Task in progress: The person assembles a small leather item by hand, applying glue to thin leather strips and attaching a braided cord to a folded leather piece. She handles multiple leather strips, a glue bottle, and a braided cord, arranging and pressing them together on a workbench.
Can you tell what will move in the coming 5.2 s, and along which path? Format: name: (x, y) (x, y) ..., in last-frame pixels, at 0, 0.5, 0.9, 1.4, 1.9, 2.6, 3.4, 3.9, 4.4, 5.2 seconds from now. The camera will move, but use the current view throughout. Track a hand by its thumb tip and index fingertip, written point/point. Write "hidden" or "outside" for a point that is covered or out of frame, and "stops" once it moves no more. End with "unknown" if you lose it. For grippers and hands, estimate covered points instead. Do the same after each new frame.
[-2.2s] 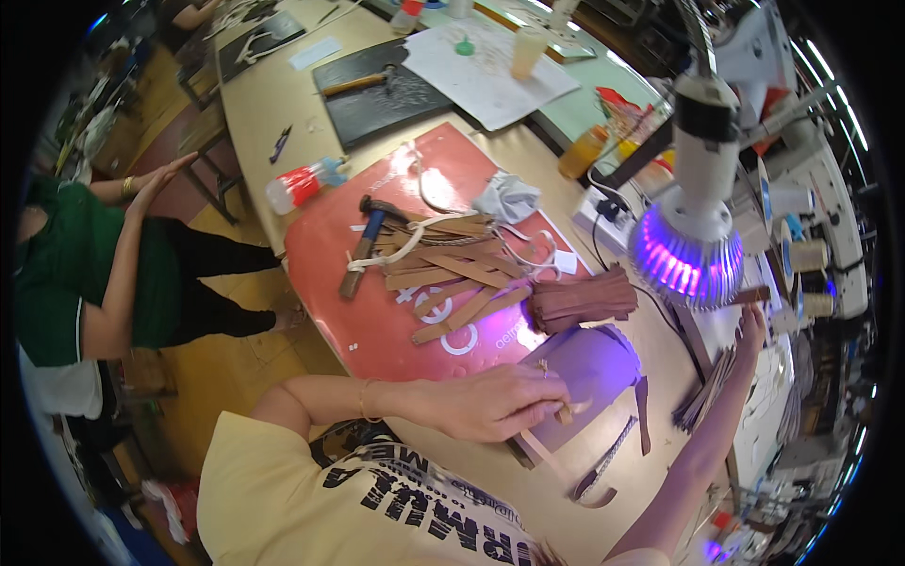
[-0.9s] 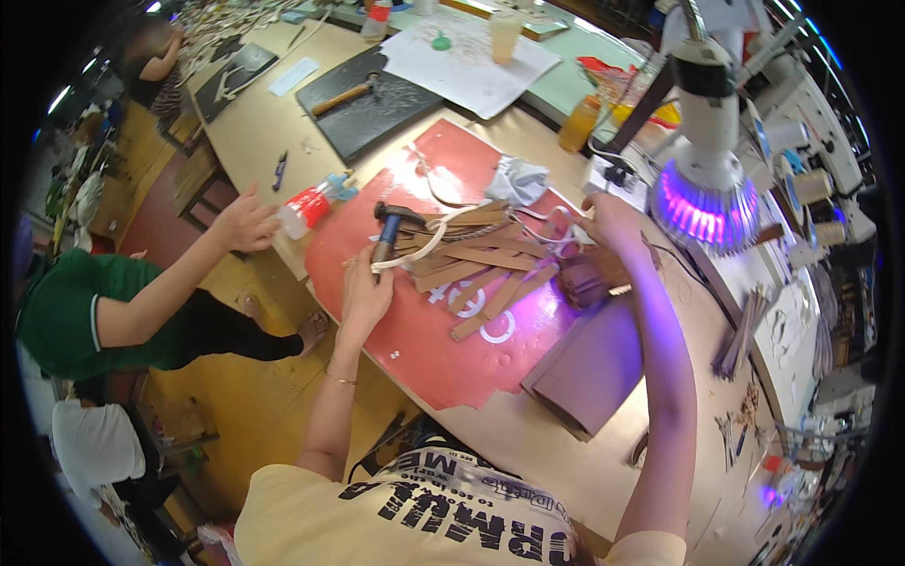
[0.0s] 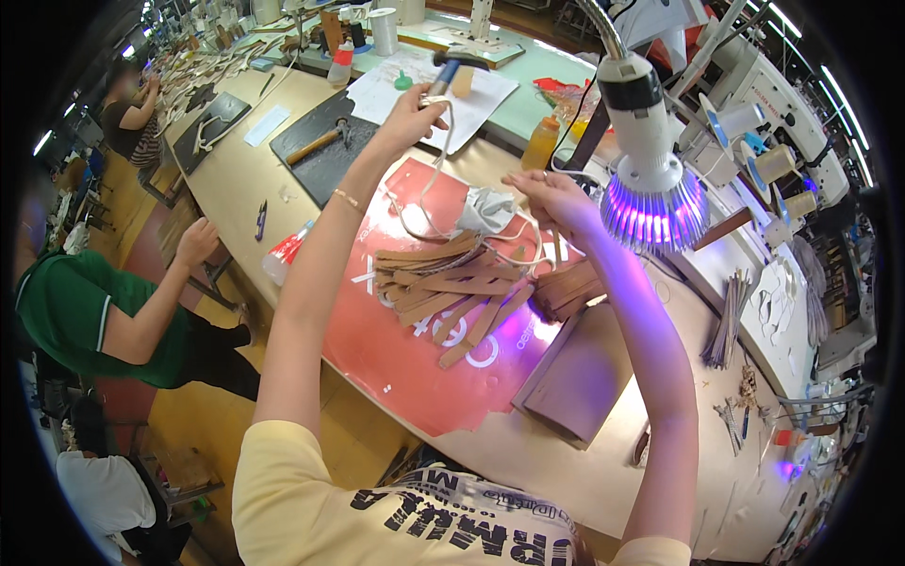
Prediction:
blue-handled hammer: (443, 81) (488, 154) (468, 169) stops
white face mask: (485, 211) (485, 211) (491, 210) (484, 202) (506, 185) stops
cream cord: (443, 153) (436, 232) (440, 235) (458, 217) stops
pile of tan leather strips: (450, 283) (450, 283) (450, 283) (454, 284) (460, 287) (390, 277) (396, 286) stops
left hand: (448, 108)/(442, 94) (474, 173)/(475, 153) (471, 195)/(466, 169) (492, 306)/(444, 239) (507, 326)/(473, 247) (407, 300)/(388, 243) (556, 309)/(597, 304) (605, 364)/(618, 351) (639, 405)/(651, 335) (696, 438)/(713, 364)
right hand: (511, 178)/(503, 184) (599, 243)/(592, 246) (525, 248)/(539, 219) (508, 203)/(510, 198) (532, 207)/(535, 184) (607, 284)/(622, 278) (575, 350)/(562, 332) (614, 374)/(636, 333) (651, 434)/(693, 379) (665, 431)/(660, 412)

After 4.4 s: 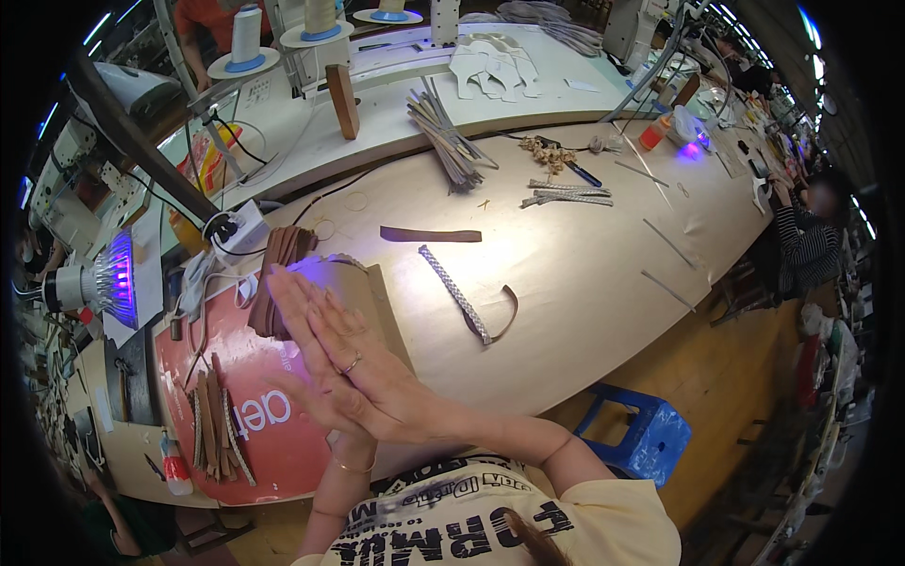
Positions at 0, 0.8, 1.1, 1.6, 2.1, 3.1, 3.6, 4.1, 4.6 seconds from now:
brown leather strip: (509, 314) (509, 314) (509, 314) (496, 332) (466, 332) (427, 388) (343, 346) (491, 331) (494, 339)
silver braided strip: (457, 294) (457, 294) (457, 294) (453, 291) (483, 276) (545, 260) stops
left hand: (266, 386)/(290, 289) (436, 303)/(357, 236) (395, 352)/(355, 308) (377, 387)/(349, 348) (479, 353)/(460, 312) (426, 405)/(438, 378) (311, 341)/(298, 329) (465, 314)/(452, 291) (456, 327)/(445, 308)
right hand: (329, 381)/(314, 294) (437, 312)/(418, 303) (545, 145)/(545, 161) (458, 296)/(472, 265) (498, 286)/(480, 274) (453, 391)/(448, 388) (403, 335)/(405, 338) (526, 353)/(526, 349) (573, 321)/(581, 320)

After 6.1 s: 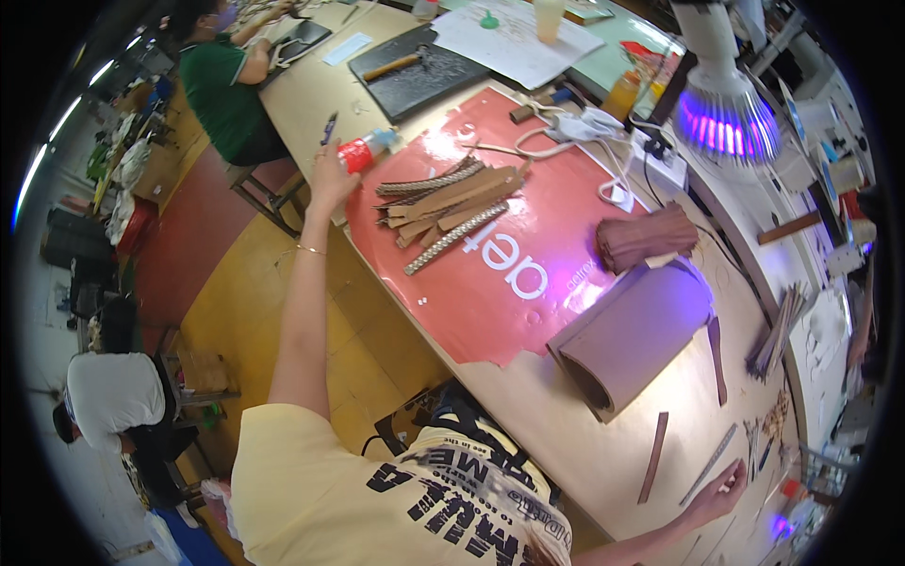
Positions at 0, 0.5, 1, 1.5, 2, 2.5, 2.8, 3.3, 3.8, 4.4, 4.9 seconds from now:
brown leather strip: (655, 457) (655, 457) (655, 457) (653, 438) (652, 452) (653, 450) (654, 445) (652, 442) (653, 438) (652, 448) (659, 441)
glue bottle with red label and blue cap: (353, 157) (630, 382) (725, 444) (707, 408) (711, 413) (717, 423) (713, 414) (705, 410) (706, 412) (699, 443) (700, 499)
left hand: (353, 172)/(333, 141) (597, 402)/(636, 341) (624, 429)/(650, 412) (625, 412)/(654, 399) (631, 411)/(658, 400) (630, 410)/(661, 397) (633, 411)/(662, 399) (635, 411)/(661, 396) (635, 409)/(659, 394) (636, 407)/(660, 396) (633, 404)/(654, 386)
right hand: (736, 465)/(742, 463) (674, 417)/(690, 417) (701, 432)/(714, 432) (678, 402)/(695, 402) (688, 403)/(698, 403) (703, 409)/(713, 411) (695, 400)/(705, 402) (686, 400)/(697, 400) (688, 399)/(699, 400) (682, 429)/(694, 428) (701, 475)/(709, 480)

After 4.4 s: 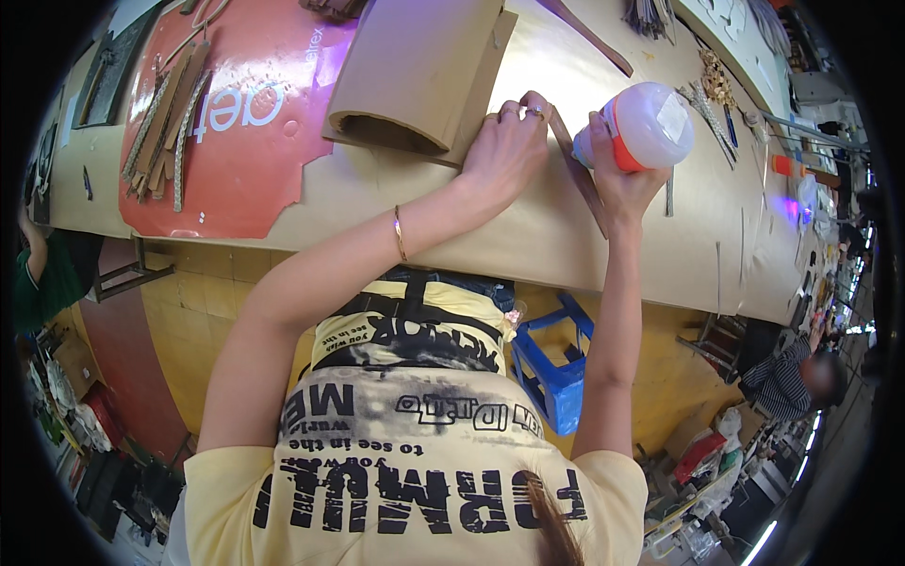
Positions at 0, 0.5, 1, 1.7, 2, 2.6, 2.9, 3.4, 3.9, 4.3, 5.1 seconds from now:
brown leather strip: (577, 167) (579, 154) (576, 154) (575, 153) (576, 154) (576, 156) (575, 153) (576, 155) (564, 140) (572, 165) (589, 147)
glue bottle with red label and blue cap: (633, 130) (690, 203) (634, 111) (655, 164) (670, 197) (670, 170) (644, 134) (672, 207) (621, 84) (672, 153) (682, 148)
left hand: (520, 133)/(538, 103) (513, 132)/(522, 98) (536, 162)/(556, 136) (530, 164)/(554, 136) (527, 163)/(553, 136) (526, 166)/(553, 137) (531, 166)/(552, 138) (528, 168)/(553, 136) (531, 172)/(551, 139) (528, 172)/(552, 142) (587, 93)/(584, 99)
right hand: (591, 118)/(609, 112) (667, 168)/(684, 172) (591, 96)/(611, 96) (617, 148)/(639, 140) (640, 174)/(656, 174) (638, 143)/(654, 148) (602, 117)/(625, 115) (644, 184)/(658, 186) (576, 73)/(597, 73) (651, 124)/(666, 128) (660, 123)/(677, 122)

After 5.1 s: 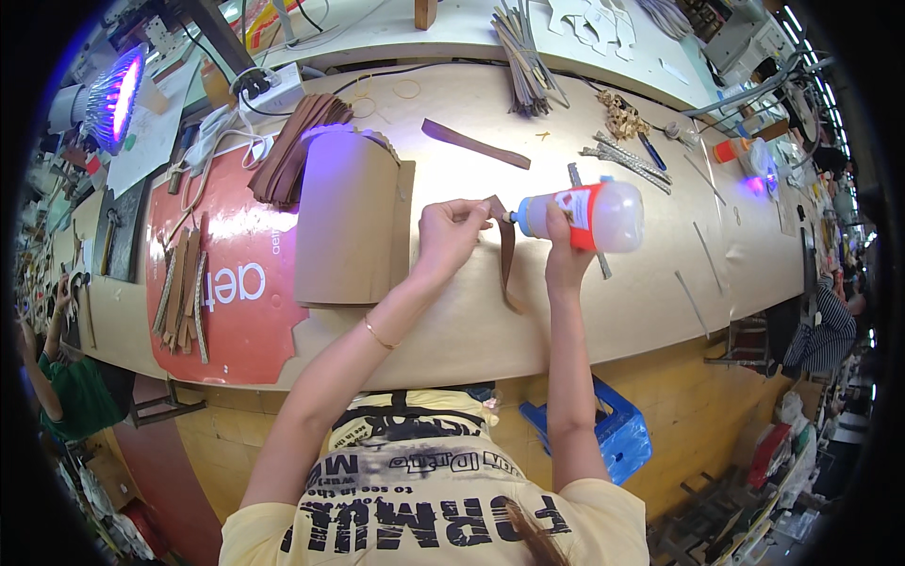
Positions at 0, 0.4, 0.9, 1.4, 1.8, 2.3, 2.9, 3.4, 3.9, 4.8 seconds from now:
brown leather strip: (506, 252) (499, 226) (486, 219) stops
silver braided strip: (584, 198) (584, 198) (584, 198) (601, 231) (499, 283) (453, 215) (467, 303) stops
glue bottle with red label and blue cap: (584, 216) (669, 296) (682, 314) (689, 351) (662, 299) (652, 296) (580, 230) (527, 195) (530, 206) (535, 227)
left hand: (490, 205)/(494, 208) (460, 183)/(464, 185) (493, 206)/(506, 187) (583, 244)/(595, 238) (501, 285)/(489, 259) (460, 220)/(443, 204) (473, 291)/(477, 265) (478, 293)/(482, 267) (478, 295)/(484, 268) (473, 346)/(476, 305)
right hand: (552, 207)/(576, 193) (670, 291)/(663, 267) (691, 315)/(672, 290) (696, 352)/(683, 324) (677, 306)/(654, 277) (662, 298)/(645, 270) (536, 227)/(563, 215) (487, 198)/(506, 190) (492, 206)/(509, 199) (492, 228)/(514, 213)

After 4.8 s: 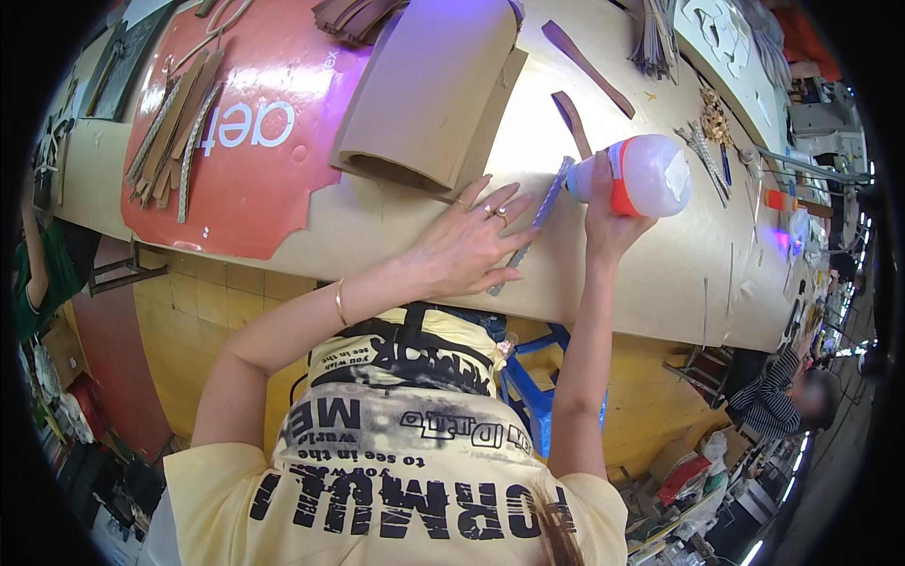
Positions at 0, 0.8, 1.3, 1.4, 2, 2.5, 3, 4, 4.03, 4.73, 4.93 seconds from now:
glue bottle with red label and blue cap: (635, 178) (605, 228) (592, 253) (587, 258) (565, 291) (650, 321) (643, 294) (609, 231) (608, 230) (566, 263) (635, 229)
left hand: (517, 273)/(535, 230) (498, 300)/(513, 263) (484, 297)/(492, 286) (482, 299)/(490, 289) (473, 303)/(482, 297) (527, 276)/(528, 221) (505, 260)/(519, 215) (481, 295)/(475, 264) (478, 299)/(474, 269) (472, 286)/(470, 271) (467, 283)/(466, 272)
right hand: (592, 159)/(616, 155) (555, 218)/(580, 205) (536, 245)/(562, 230) (533, 248)/(557, 235) (508, 282)/(525, 264) (648, 323)/(644, 289) (640, 287)/(647, 265) (564, 220)/(600, 209) (560, 217)/(597, 204) (517, 257)/(555, 237) (583, 228)/(631, 199)

